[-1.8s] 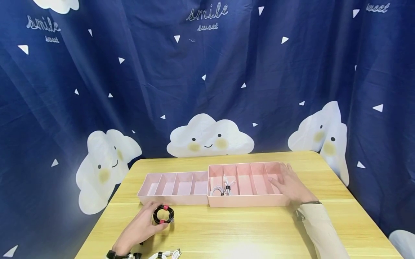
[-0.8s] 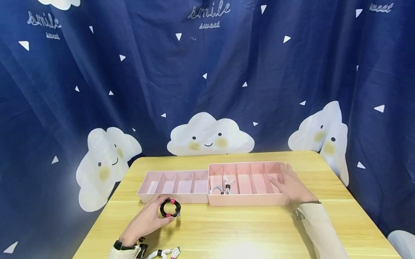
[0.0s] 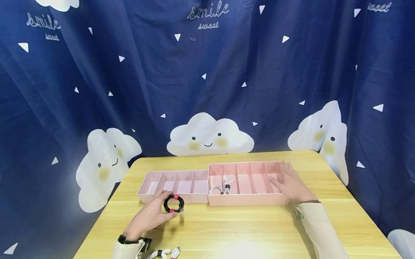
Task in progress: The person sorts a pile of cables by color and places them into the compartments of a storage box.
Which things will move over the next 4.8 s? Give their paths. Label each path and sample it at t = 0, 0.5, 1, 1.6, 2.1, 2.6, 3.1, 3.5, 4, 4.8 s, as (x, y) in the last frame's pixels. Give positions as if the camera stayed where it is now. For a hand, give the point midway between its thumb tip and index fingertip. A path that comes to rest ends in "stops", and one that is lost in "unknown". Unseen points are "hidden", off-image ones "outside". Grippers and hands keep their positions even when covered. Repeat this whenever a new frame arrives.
black coiled cable with red ties: (174, 204) (174, 200) (177, 195) (181, 188) (183, 185) (186, 183) (187, 182) (189, 181) (191, 181) (193, 181)
left hand: (174, 204) (175, 201) (178, 195) (181, 189) (183, 186) (186, 183) (187, 183) (189, 183) (191, 182) (192, 182)

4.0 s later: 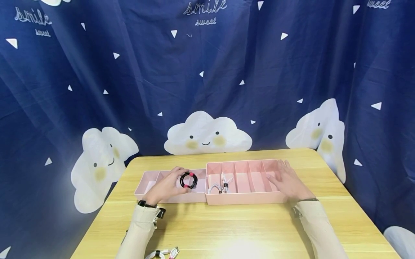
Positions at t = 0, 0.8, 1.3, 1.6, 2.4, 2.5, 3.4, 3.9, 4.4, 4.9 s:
black coiled cable with red ties: (189, 181) (191, 180) (193, 180) (194, 180) stops
left hand: (188, 181) (190, 181) (193, 180) (193, 181) (195, 182) (195, 182) (197, 181) stops

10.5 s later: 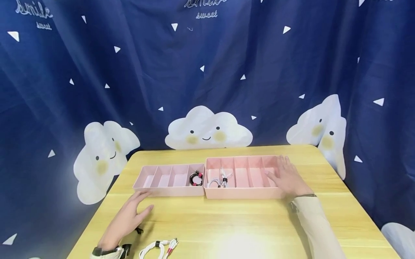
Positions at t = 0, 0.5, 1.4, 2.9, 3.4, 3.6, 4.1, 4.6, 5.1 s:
small black bundled cable: (139, 230) (139, 230) (139, 230) (133, 226) (134, 226) (135, 225) (136, 225) (137, 223) (140, 221)
left hand: (151, 200) (140, 208) (134, 220) (136, 227) (137, 226) (138, 226) (139, 225) (139, 225) (141, 223)

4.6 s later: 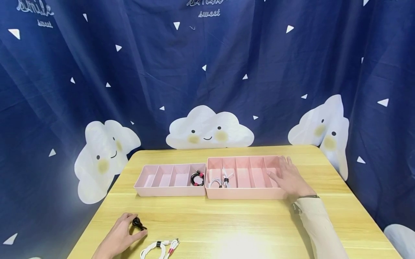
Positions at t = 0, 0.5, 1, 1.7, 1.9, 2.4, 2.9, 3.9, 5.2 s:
small black bundled cable: (139, 224) (141, 222) (146, 216) (151, 209) (152, 207) (159, 201) (163, 196) (165, 180) (169, 173)
left hand: (140, 225) (142, 223) (147, 217) (153, 208) (154, 206) (160, 201) (164, 196) (164, 180) (168, 174)

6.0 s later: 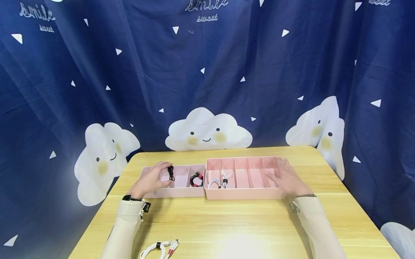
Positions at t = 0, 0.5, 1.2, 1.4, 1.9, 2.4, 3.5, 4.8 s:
small black bundled cable: (171, 173) (173, 173) (175, 174) (175, 175) (175, 175) (177, 176) (178, 182) (178, 182)
left hand: (170, 174) (172, 174) (174, 176) (175, 177) (175, 177) (177, 177) (172, 178) (164, 198)

